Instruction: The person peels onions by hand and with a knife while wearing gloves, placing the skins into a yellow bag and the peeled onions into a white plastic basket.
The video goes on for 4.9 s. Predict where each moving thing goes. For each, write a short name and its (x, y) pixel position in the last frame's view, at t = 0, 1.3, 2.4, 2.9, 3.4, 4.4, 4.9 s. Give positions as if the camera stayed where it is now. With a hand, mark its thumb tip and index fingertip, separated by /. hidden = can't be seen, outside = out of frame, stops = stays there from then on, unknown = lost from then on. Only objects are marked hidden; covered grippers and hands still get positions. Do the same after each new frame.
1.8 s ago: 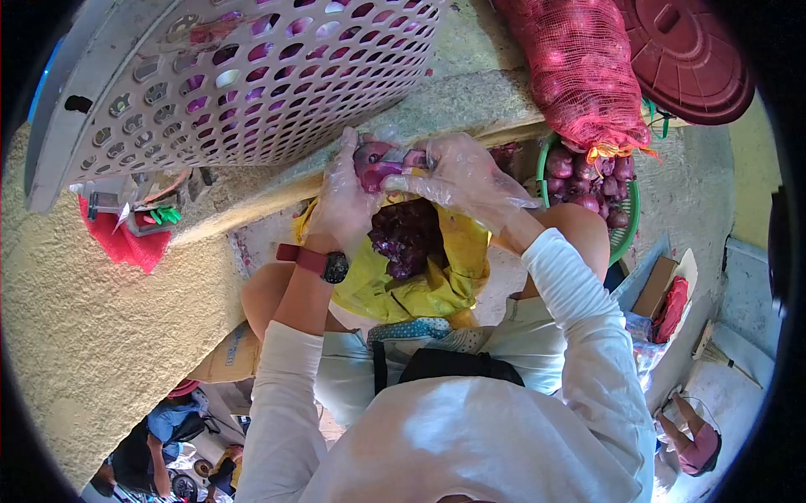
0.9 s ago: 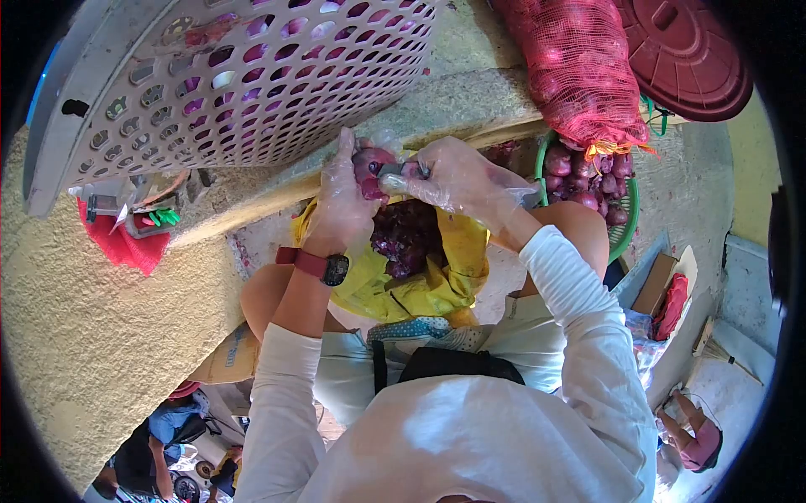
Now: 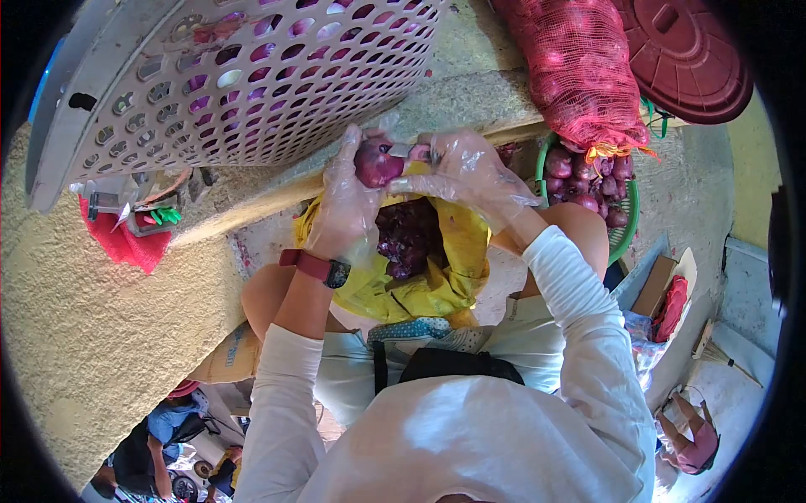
red onion: (377, 162) (371, 136) (378, 131) (378, 131) (373, 130) (381, 148) (383, 149)
small knife with pink handle: (416, 152) (421, 132) (427, 130) (423, 138) (422, 140) (424, 146) (423, 158)
left hand: (347, 128)/(373, 132) (398, 155)/(366, 110) (383, 142)/(382, 128) (360, 127)/(389, 111) (348, 129)/(374, 109) (340, 126)/(389, 120) (348, 123)/(387, 125)
right hand: (396, 189)/(419, 163) (406, 163)/(431, 135) (409, 154)/(433, 135) (396, 157)/(431, 148) (396, 161)/(429, 150) (395, 163)/(423, 174) (394, 169)/(429, 181)

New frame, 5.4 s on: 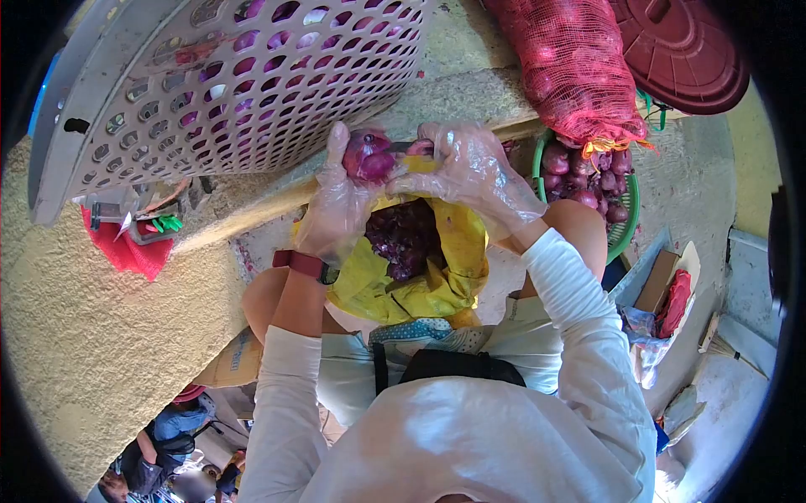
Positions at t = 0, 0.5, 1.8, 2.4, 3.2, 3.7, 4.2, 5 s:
small knife with pink handle: (416, 147) (413, 150) (401, 213) (411, 151) (406, 156) (405, 156) (405, 160) (406, 151)
left hand: (336, 124)/(380, 131) (346, 127)/(389, 140) (358, 141)/(384, 159) (349, 136)/(375, 131) (353, 138)/(368, 128) (346, 135)/(365, 125) (347, 135)/(360, 126) (340, 134)/(364, 122)
right hand: (393, 187)/(426, 154) (392, 186)/(420, 155) (392, 238)/(419, 202) (384, 184)/(409, 169) (382, 186)/(410, 173) (380, 181)/(414, 176) (382, 175)/(418, 186) (383, 170)/(413, 173)

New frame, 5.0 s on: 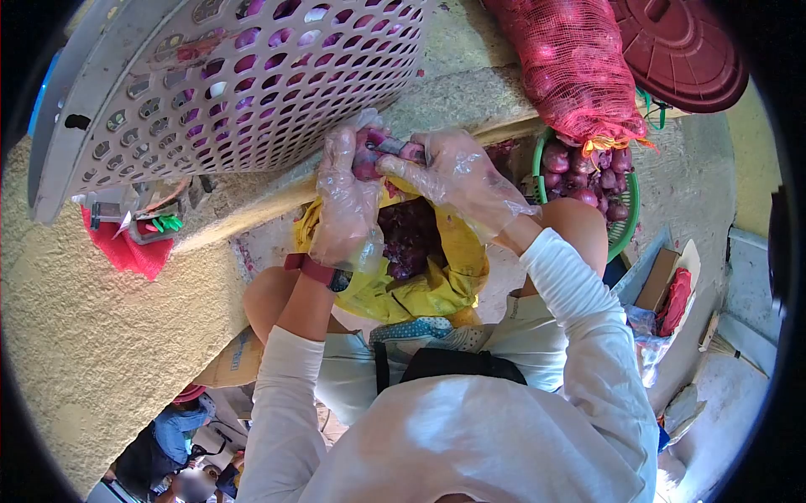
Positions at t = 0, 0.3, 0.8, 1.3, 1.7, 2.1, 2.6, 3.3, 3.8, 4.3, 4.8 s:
red onion: (371, 153) (374, 154) (376, 156) (372, 155) (371, 155) (372, 148) (363, 139) (365, 139) stops
small knife with pink handle: (407, 150) (409, 152) (407, 166) (413, 148) (414, 150) (410, 153) (417, 144) (419, 137) (417, 140) (417, 140) (413, 145)
left hand: (340, 132)/(364, 120) (343, 131)/(369, 120) (343, 136)/(366, 133) (341, 134)/(368, 124) (344, 133)/(369, 123) (352, 135)/(366, 113) (389, 161)/(360, 113) (389, 164)/(358, 110) (393, 165)/(365, 114) (376, 149)/(358, 108) (344, 136)/(368, 112)
right hand: (383, 168)/(413, 171) (383, 166)/(416, 171) (390, 183)/(429, 175) (386, 169)/(418, 158) (385, 163)/(412, 169) (385, 172)/(409, 172) (396, 167)/(414, 163) (402, 168)/(426, 148) (398, 169)/(431, 151) (391, 167)/(432, 154) (382, 176)/(421, 158)

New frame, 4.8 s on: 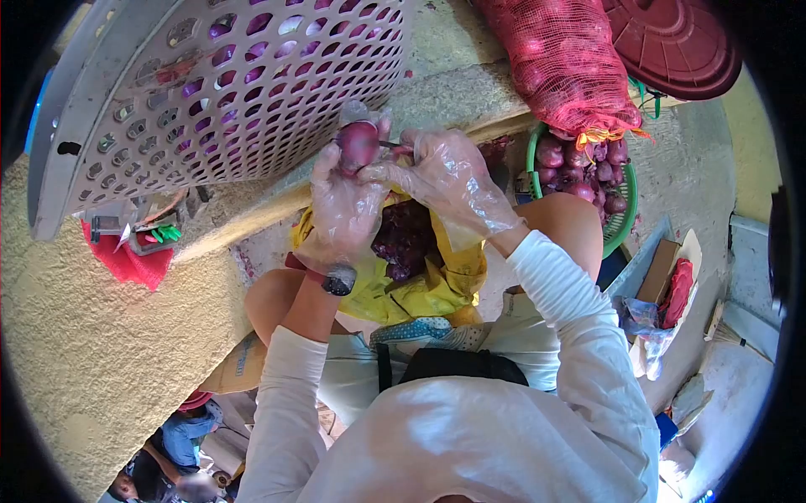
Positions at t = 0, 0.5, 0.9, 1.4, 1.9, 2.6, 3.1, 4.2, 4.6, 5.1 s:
red onion: (356, 146) (344, 163) (344, 163) (365, 172) (364, 175) (359, 174) (365, 194) (365, 174) (353, 160) (365, 167)
small knife with pink handle: (401, 147) (391, 168) (397, 169) (404, 156) (402, 163) (401, 211) (397, 172) (392, 216) (395, 234) (399, 159)
left hand: (330, 142)/(354, 116) (320, 156)/(342, 128) (318, 146)/(350, 122) (340, 130)/(371, 141) (340, 128)/(377, 147) (325, 127)/(362, 149) (345, 133)/(374, 169) (350, 141)/(375, 152) (325, 133)/(350, 140) (351, 140)/(368, 145)
right hand: (370, 179)/(410, 160) (359, 196)/(392, 171) (369, 202)/(393, 168) (377, 191)/(381, 145) (378, 185)/(401, 167) (390, 239)/(419, 200) (388, 224)/(409, 175) (384, 243)/(415, 205) (395, 267)/(417, 228) (384, 196)/(412, 167)

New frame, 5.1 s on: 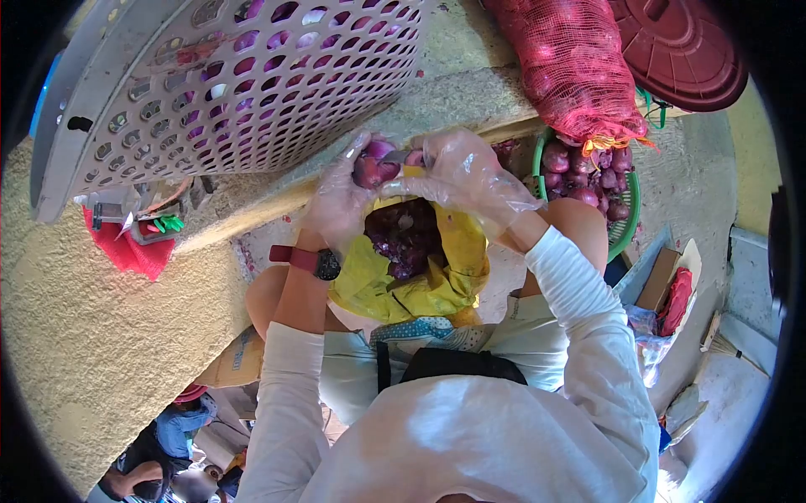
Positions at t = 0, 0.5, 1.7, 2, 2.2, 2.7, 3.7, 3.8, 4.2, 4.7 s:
small knife with pink handle: (409, 157) (410, 162) (410, 157) (410, 160) (409, 164) (412, 153) (412, 167) (412, 171) (404, 189) (404, 182)
left hand: (363, 136)/(379, 142) (369, 140)/(384, 144) (366, 138)/(382, 140) (364, 137)/(384, 139) (366, 137)/(385, 142) (366, 137)/(382, 136) (372, 142)/(386, 149) (375, 149)/(388, 156) (351, 137)/(366, 139) (371, 152)/(383, 158)
right hand: (394, 193)/(422, 165) (396, 192)/(431, 167) (385, 185)/(414, 173) (385, 183)/(424, 180) (382, 181)/(419, 188) (387, 182)/(421, 167) (391, 185)/(428, 175) (392, 188)/(431, 174) (387, 214)/(418, 185) (384, 210)/(418, 187)

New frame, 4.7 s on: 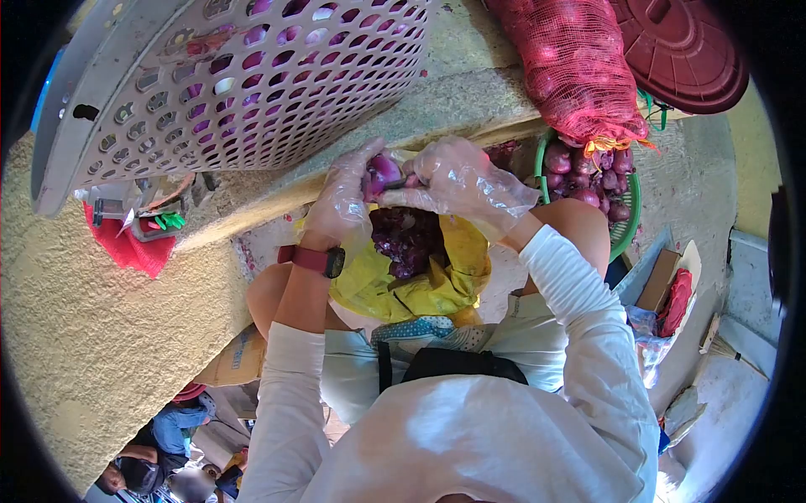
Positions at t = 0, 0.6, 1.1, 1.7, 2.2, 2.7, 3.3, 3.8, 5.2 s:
red onion: (382, 176) (370, 170) (372, 147) (375, 152) (383, 155) (368, 144) (375, 158) (378, 151) (378, 150)
small knife with pink handle: (408, 181) (402, 215) (404, 217) (414, 163) (412, 163) (405, 217) (413, 151) stops
left hand: (376, 151)/(387, 157) (359, 139)/(376, 147) (358, 129)/(381, 141) (359, 120)/(391, 134) (364, 126)/(389, 138) (338, 123)/(372, 127) (363, 133)/(374, 135) (368, 134)/(368, 125) (361, 134)/(370, 122)
right hand: (388, 208)/(422, 186) (395, 241)/(428, 206) (396, 242)/(426, 210) (389, 207)/(421, 164) (388, 188)/(420, 168) (396, 252)/(420, 215) (388, 182)/(421, 166) (386, 169)/(412, 182) (385, 166)/(417, 178)

